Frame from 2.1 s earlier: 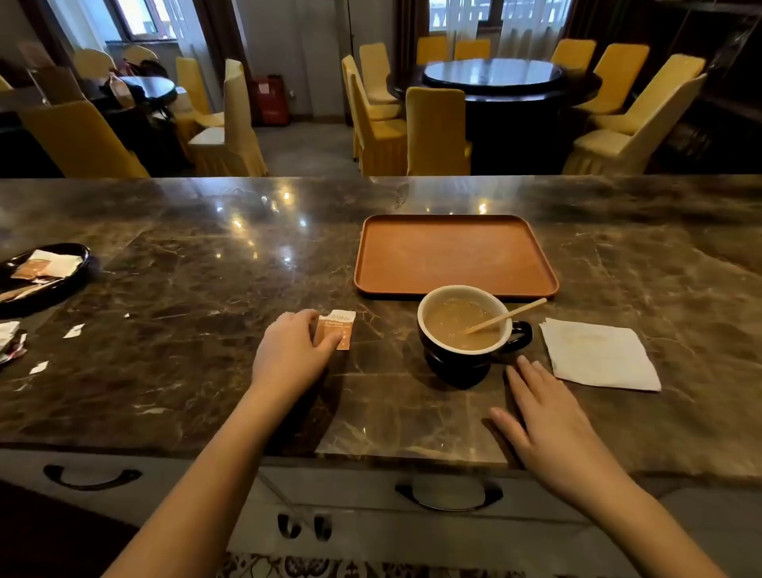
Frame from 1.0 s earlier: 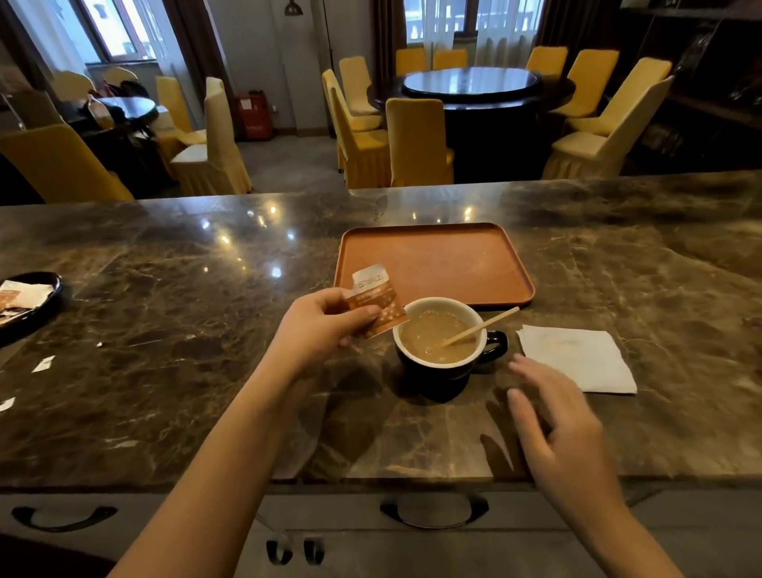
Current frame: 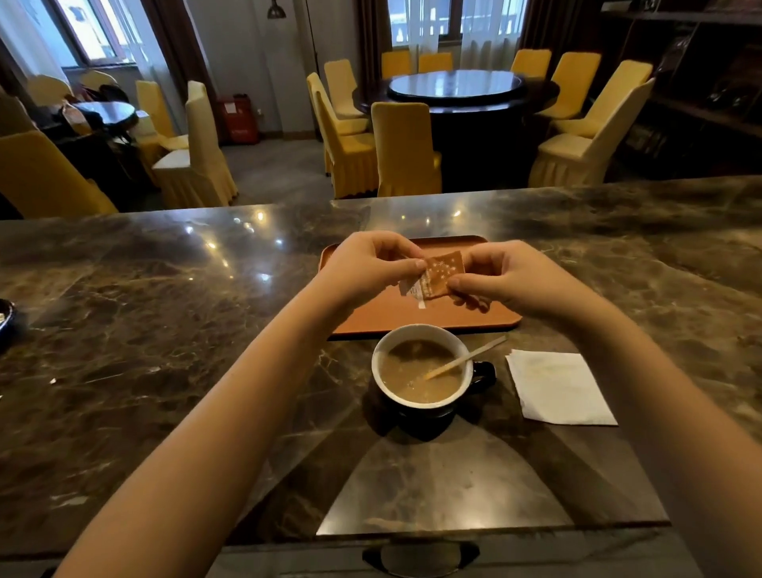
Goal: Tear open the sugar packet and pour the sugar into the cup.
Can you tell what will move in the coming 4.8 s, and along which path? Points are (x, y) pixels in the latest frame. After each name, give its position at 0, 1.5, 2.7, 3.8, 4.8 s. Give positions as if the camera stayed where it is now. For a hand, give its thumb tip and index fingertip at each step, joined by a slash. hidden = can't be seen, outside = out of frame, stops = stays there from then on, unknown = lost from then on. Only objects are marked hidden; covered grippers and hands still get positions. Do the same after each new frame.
orange and white sugar packet: (433, 275) (423, 310) (426, 313) (424, 273) (308, 374)
left hand: (424, 263)/(428, 261) (419, 316)/(412, 321) (422, 319)/(420, 323) (413, 275)/(418, 278) (299, 365)/(304, 364)
right hand: (446, 280)/(442, 283) (436, 312)/(429, 306) (437, 312)/(430, 308) (433, 278)/(427, 273) (483, 324)/(481, 337)

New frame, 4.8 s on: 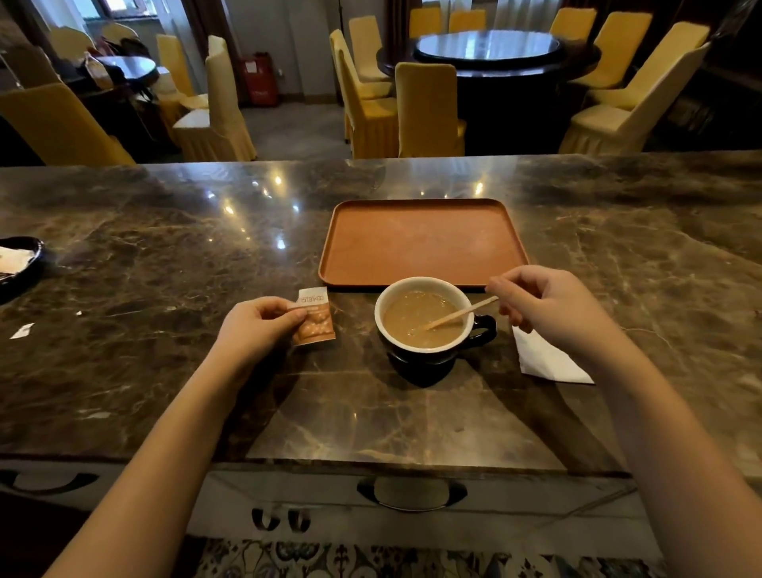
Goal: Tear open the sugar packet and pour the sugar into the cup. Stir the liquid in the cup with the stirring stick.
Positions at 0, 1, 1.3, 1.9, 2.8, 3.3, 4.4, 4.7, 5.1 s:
wooden stirring stick: (462, 312) (465, 308) (431, 316) (454, 303) (430, 314) (453, 303) (452, 289) (439, 288) (469, 289)
left hand: (305, 309)/(310, 309) (337, 329)/(338, 307) (372, 358)/(354, 314) stops
right hand: (487, 276)/(484, 290) (479, 275)/(467, 291) (450, 293)/(436, 309) (474, 275)/(460, 289) (450, 293)/(436, 310) (474, 272)/(462, 286) (484, 275)/(468, 272) (466, 274)/(452, 270) (511, 268)/(492, 271)

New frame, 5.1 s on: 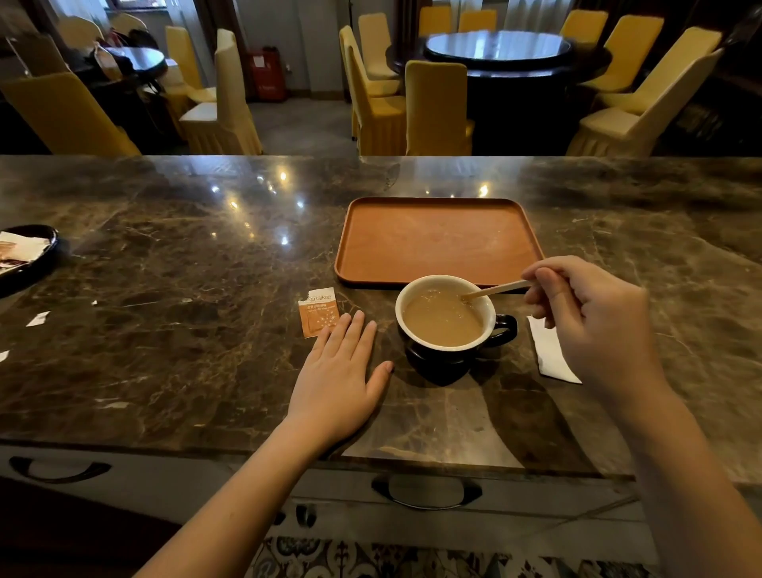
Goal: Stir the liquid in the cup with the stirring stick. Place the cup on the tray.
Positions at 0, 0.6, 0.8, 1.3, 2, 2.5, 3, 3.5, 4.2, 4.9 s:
wooden stirring stick: (499, 288) (519, 302) (544, 303) (602, 329) (568, 373) (568, 375) (569, 376) (568, 371) (574, 394) (574, 394)
right hand: (543, 268)/(520, 271) (575, 281)/(549, 283) (616, 280)/(584, 285) (646, 356)/(627, 334) (573, 431)/(574, 394) (578, 437)/(570, 399) (579, 414)/(568, 401) (573, 407)/(570, 407) (494, 326)/(480, 323) (494, 317)/(484, 329)

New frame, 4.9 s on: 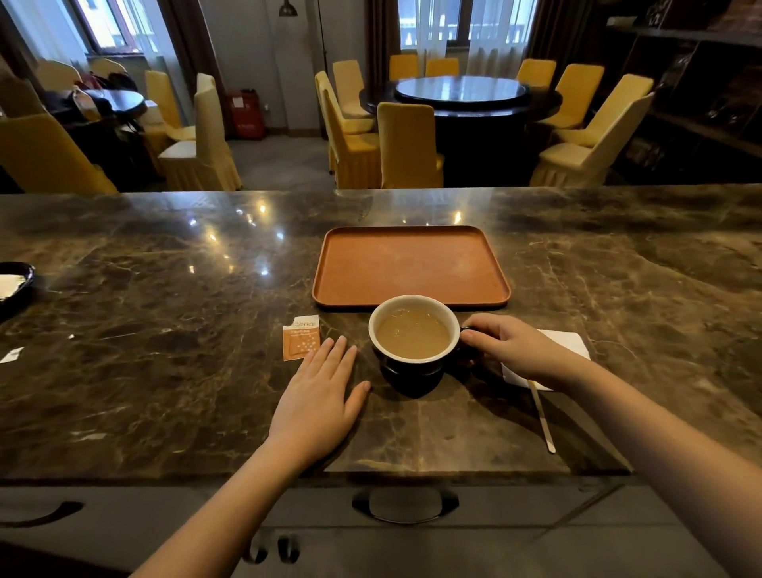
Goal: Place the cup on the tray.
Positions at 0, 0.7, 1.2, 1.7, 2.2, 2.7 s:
black cup with white interior: (414, 337) (424, 253) (414, 246) stops
right hand: (459, 331)/(451, 343) (461, 252)/(452, 258) (449, 245)/(439, 250) (448, 243)/(440, 250) (446, 242)/(436, 246) (457, 242)/(458, 252)

